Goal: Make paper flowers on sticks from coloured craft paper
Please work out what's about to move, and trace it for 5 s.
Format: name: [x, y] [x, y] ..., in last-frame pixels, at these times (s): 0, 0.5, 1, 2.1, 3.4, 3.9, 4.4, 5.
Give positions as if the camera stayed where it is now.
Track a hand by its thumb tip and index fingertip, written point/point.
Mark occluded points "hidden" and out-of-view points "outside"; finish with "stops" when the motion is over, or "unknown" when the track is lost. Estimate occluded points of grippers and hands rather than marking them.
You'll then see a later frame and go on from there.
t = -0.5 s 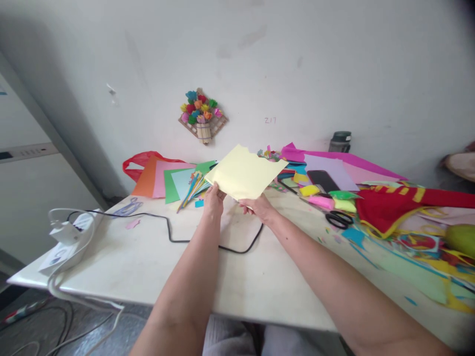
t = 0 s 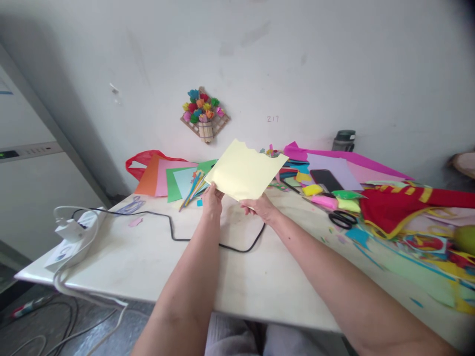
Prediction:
pale yellow paper sheet: [245, 171] [243, 175] [234, 189] [235, 187] [243, 176] [255, 176] [260, 175] [246, 174]
black-handled scissors: [338, 218] [338, 218] [338, 218] [338, 218] [338, 218] [337, 216] [336, 214] [316, 198]
left hand: [215, 182]/[216, 182] [210, 183]/[211, 181] [205, 183]/[207, 181] [201, 179]/[210, 182] [242, 182]/[239, 188] [258, 186]/[254, 191] [259, 187]/[254, 185] [247, 185]/[243, 188]
right hand: [241, 203]/[242, 202] [241, 203]/[242, 202] [241, 205]/[241, 205] [245, 200]/[247, 203] [265, 190]/[269, 194] [316, 200]/[318, 194] [327, 210]/[326, 202] [324, 204]/[317, 202]

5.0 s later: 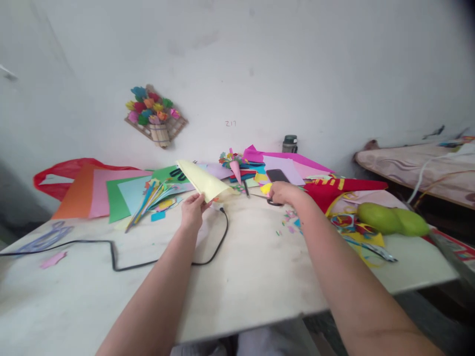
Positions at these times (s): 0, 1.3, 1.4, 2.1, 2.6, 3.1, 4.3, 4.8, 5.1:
pale yellow paper sheet: [205, 181] [191, 186] [191, 186] [196, 188] [199, 194] stops
black-handled scissors: [269, 199] [225, 212] [225, 212] [232, 210] [239, 205] [232, 210] [234, 202] [229, 195] [226, 193]
left hand: [206, 193]/[203, 196] [197, 194]/[193, 195] [196, 195]/[193, 195] [197, 197]/[189, 188] [203, 203]/[201, 198] [203, 190]/[204, 192] [195, 189]/[195, 195] [203, 185]/[206, 197] [211, 188]/[213, 193]
right hand: [276, 202]/[272, 201] [219, 212]/[223, 217] [218, 211]/[221, 216] [229, 205]/[228, 216] [239, 199]/[235, 208] [233, 204]/[228, 215] [235, 195]/[230, 206] [223, 197]/[226, 191] [216, 197]/[222, 189]

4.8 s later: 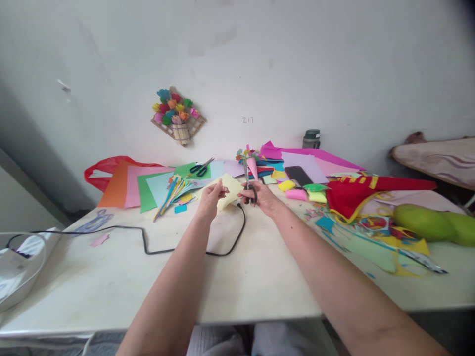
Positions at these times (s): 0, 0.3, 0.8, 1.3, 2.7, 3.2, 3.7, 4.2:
left hand: [222, 180]/[225, 191] [230, 182]/[231, 188] [238, 187]/[236, 190] [237, 187]/[235, 191] [238, 190]/[241, 192] [237, 190]/[241, 192] [224, 180]/[225, 192] [231, 183]/[238, 187]

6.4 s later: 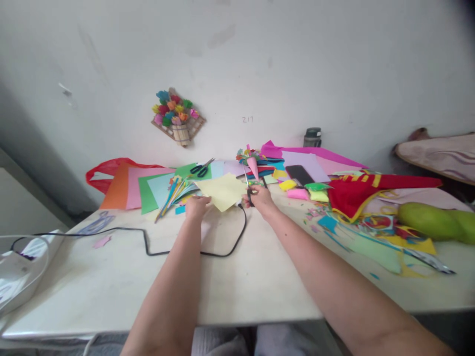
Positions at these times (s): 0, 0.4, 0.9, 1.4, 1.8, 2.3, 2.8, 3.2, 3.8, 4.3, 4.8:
pale yellow paper sheet: [222, 191] [222, 189] [216, 179] [208, 184] stops
black-handled scissors: [249, 191] [244, 196] [244, 205] [244, 210] stops
left hand: [211, 196]/[207, 197] [216, 197]/[211, 195] [208, 187]/[205, 185] [205, 187]/[202, 187] [210, 186]/[207, 186] stops
right hand: [241, 195]/[245, 190] [236, 199]/[238, 198] [240, 210]/[238, 211] [239, 212]/[241, 218] [234, 210]/[236, 215] [232, 209]/[234, 215] [232, 209]/[234, 214] [231, 208]/[234, 214] [231, 210]/[234, 214] [232, 211]/[238, 214] [235, 211]/[238, 215]

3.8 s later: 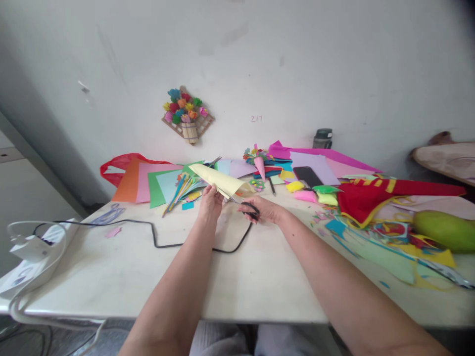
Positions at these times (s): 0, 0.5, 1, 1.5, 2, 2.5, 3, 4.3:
right hand: [237, 208]/[239, 213] [238, 209]/[244, 212] [241, 209]/[243, 213] [240, 206]/[243, 212] [240, 206]/[243, 212] [240, 208]/[247, 211] stops

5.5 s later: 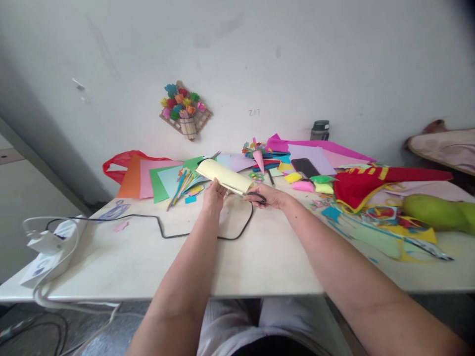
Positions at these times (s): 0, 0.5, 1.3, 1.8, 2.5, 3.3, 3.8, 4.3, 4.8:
right hand: [244, 199]/[251, 202] [244, 200]/[251, 203] [244, 199]/[246, 202] [244, 199]/[251, 203] [244, 199]/[250, 200] [240, 200]/[247, 201] stops

